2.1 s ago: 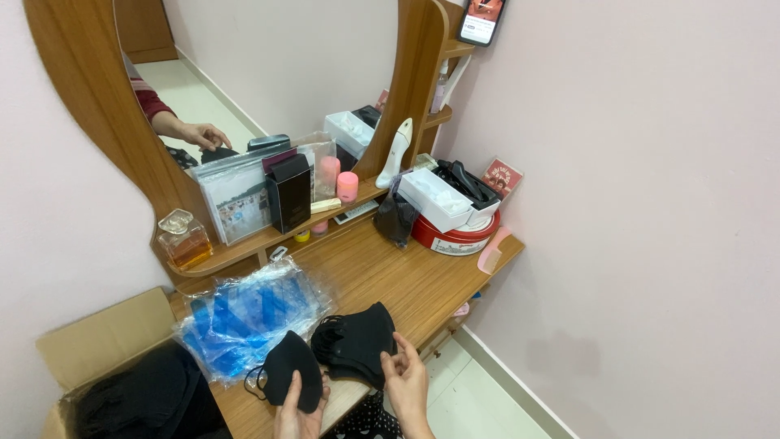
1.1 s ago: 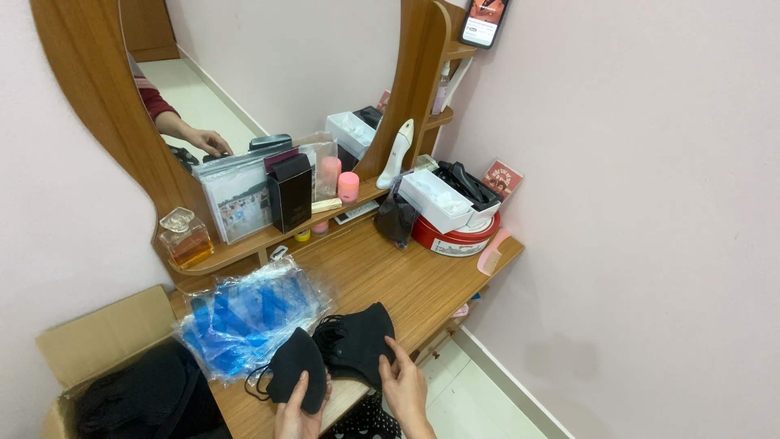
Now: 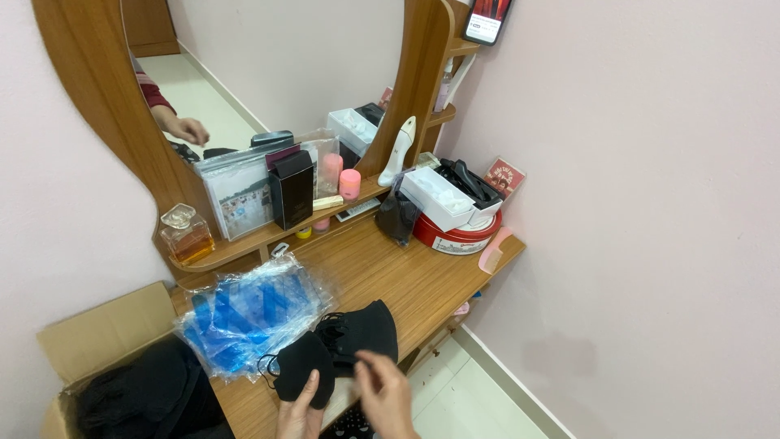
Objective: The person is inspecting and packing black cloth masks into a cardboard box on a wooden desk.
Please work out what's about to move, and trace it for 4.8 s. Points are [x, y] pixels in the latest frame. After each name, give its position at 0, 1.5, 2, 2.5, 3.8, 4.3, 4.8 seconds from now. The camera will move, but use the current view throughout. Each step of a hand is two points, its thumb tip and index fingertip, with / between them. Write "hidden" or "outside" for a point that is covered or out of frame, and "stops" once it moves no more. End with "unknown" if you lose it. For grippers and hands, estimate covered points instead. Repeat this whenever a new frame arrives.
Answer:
stack of black cloth masks: [361, 334] [359, 341] [361, 359] [353, 354] [341, 364] [338, 364] [347, 361]
left hand: [314, 373]/[295, 351] [317, 375]/[313, 355] [303, 375]/[307, 357] [349, 365]/[339, 307] [335, 388]/[347, 320] [340, 391]/[353, 321] [355, 375]/[335, 325]
right hand: [359, 366]/[356, 353] [379, 345]/[396, 331] [382, 363]/[396, 355] [359, 371]/[372, 352] [351, 385]/[350, 346] [353, 391]/[351, 337] [351, 373]/[356, 351]

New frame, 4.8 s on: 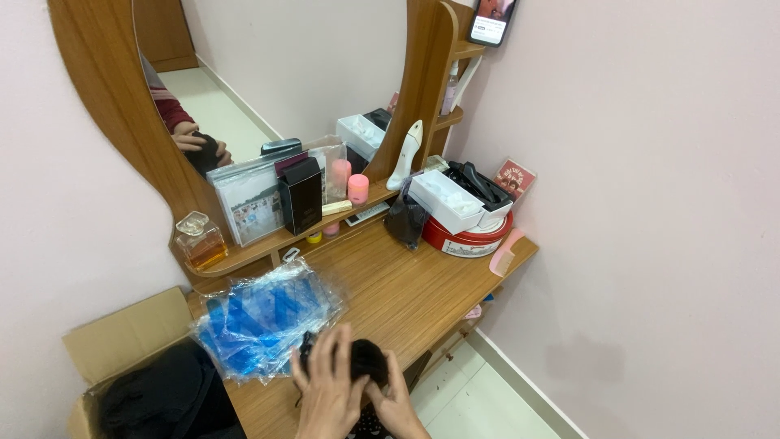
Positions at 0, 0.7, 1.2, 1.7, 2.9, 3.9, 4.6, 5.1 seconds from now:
stack of black cloth masks: [356, 363] [353, 376] [381, 367] [386, 372] [380, 389] [372, 386] [357, 379] [354, 410]
clear plastic bag with blue strip: hidden hidden hidden [281, 336] [315, 371] [340, 366] [353, 377] [360, 403]
left hand: [364, 377]/[343, 328] [319, 369]/[349, 360] [324, 346]/[317, 330] [292, 333]/[287, 321] [332, 378]/[335, 377] [343, 401]/[275, 388] [369, 404]/[363, 377] [345, 407]/[351, 385]
right hand: [360, 376]/[365, 354] [361, 383]/[364, 357] [389, 369]/[385, 351] [393, 371]/[391, 352] [382, 386]/[385, 381] [380, 373]/[381, 376] [366, 390]/[361, 361] [361, 408]/[359, 389]

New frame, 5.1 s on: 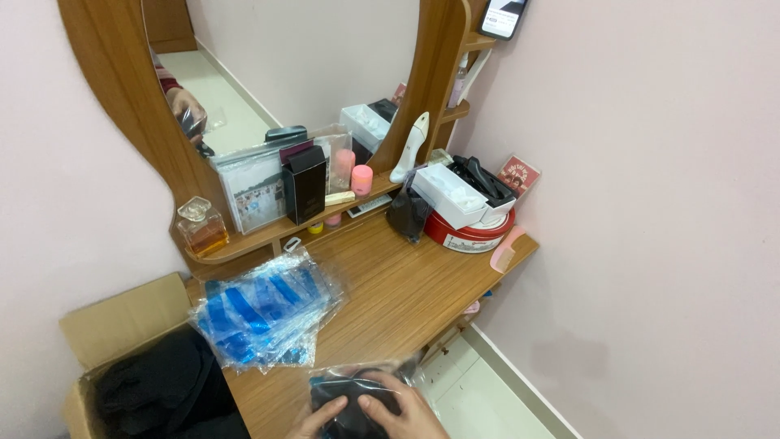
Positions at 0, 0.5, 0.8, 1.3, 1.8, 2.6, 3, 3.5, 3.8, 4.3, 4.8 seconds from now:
stack of black cloth masks: [353, 400] [354, 379] [426, 281] [442, 236] [439, 243] stops
clear plastic bag with blue strip: [360, 393] [360, 366] [426, 278] [442, 236] [439, 244] stops
stack of black cloth masks: hidden hidden hidden hidden hidden [152, 381] [152, 381] [153, 378] [148, 378] [110, 392] [315, 377]
left hand: [345, 396]/[351, 375] [348, 384]/[321, 383] [335, 379]/[326, 357] [335, 383]/[334, 366] [338, 396]/[338, 373] [141, 419]/[130, 406] [148, 417]/[137, 412] [149, 383]/[160, 392] [156, 365]/[156, 388] [132, 406]/[114, 410] [328, 400]/[326, 390]
right hand: [361, 398]/[359, 379] [355, 394]/[368, 360] [421, 293]/[446, 271] [436, 240]/[458, 231] [448, 288]/[461, 276] [369, 341]/[364, 335] [368, 344]/[362, 339] [368, 344]/[364, 339] [369, 346]/[363, 339] [369, 346]/[364, 340] [340, 387]/[346, 358]

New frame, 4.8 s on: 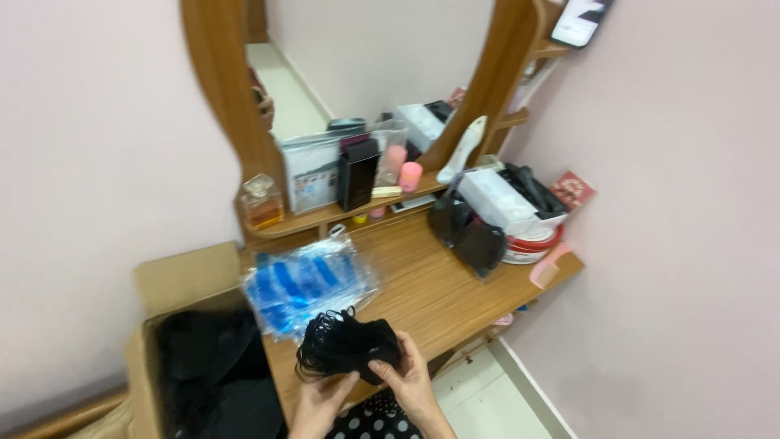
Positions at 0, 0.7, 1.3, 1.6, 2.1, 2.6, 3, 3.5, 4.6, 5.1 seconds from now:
stack of black cloth masks: [349, 348] [370, 354] [366, 357] [385, 328] [362, 344] [356, 342] [355, 340] [348, 344] [351, 337] [348, 337]
left hand: [357, 372]/[356, 363] [355, 370]/[374, 328] [356, 377]/[375, 338] [373, 368]/[341, 335] [368, 347]/[370, 337] [368, 349]/[362, 345] [364, 351]/[361, 339] [361, 349]/[354, 345] [363, 347]/[348, 342] [360, 346]/[348, 338]
right hand: [370, 361]/[379, 336] [379, 368]/[383, 341] [377, 369]/[379, 346] [401, 343]/[410, 326] [378, 345]/[375, 338] [382, 352]/[402, 319] [383, 353]/[385, 344] [416, 335]/[415, 334] [415, 336]/[425, 323] [415, 335]/[424, 323]

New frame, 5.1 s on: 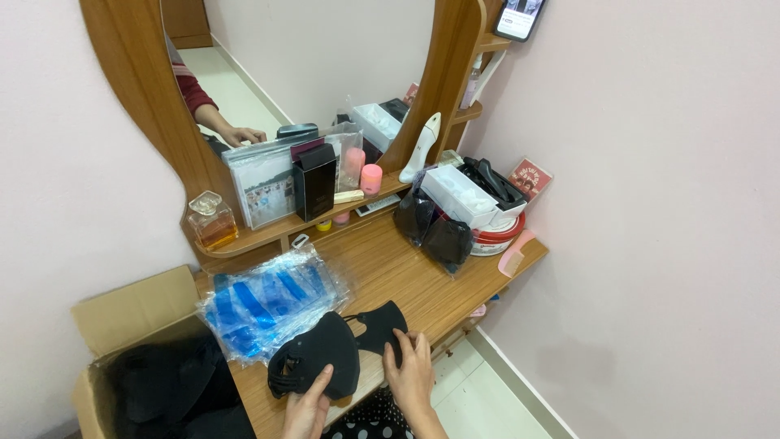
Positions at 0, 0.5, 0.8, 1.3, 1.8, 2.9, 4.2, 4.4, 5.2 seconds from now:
right hand: [387, 345]/[395, 331] [393, 343]/[396, 330] [362, 356]/[359, 338] [350, 366]/[349, 351] [354, 363]/[356, 365] [395, 344]/[402, 328] [391, 344]/[392, 333] [393, 344]/[393, 334] [356, 364]/[351, 342]

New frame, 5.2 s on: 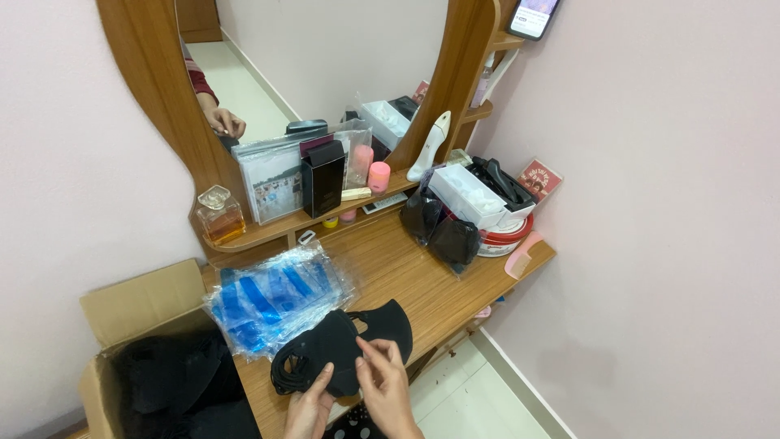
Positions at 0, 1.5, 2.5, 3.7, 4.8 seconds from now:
left hand: [330, 364]/[328, 354] [326, 364]/[308, 348] [325, 363]/[307, 350] [328, 365]/[322, 356] [327, 366]/[318, 349]
right hand: [360, 360]/[355, 338] [402, 335]/[407, 338] [399, 345]/[406, 332] [361, 356]/[356, 338] [344, 365]/[348, 366]

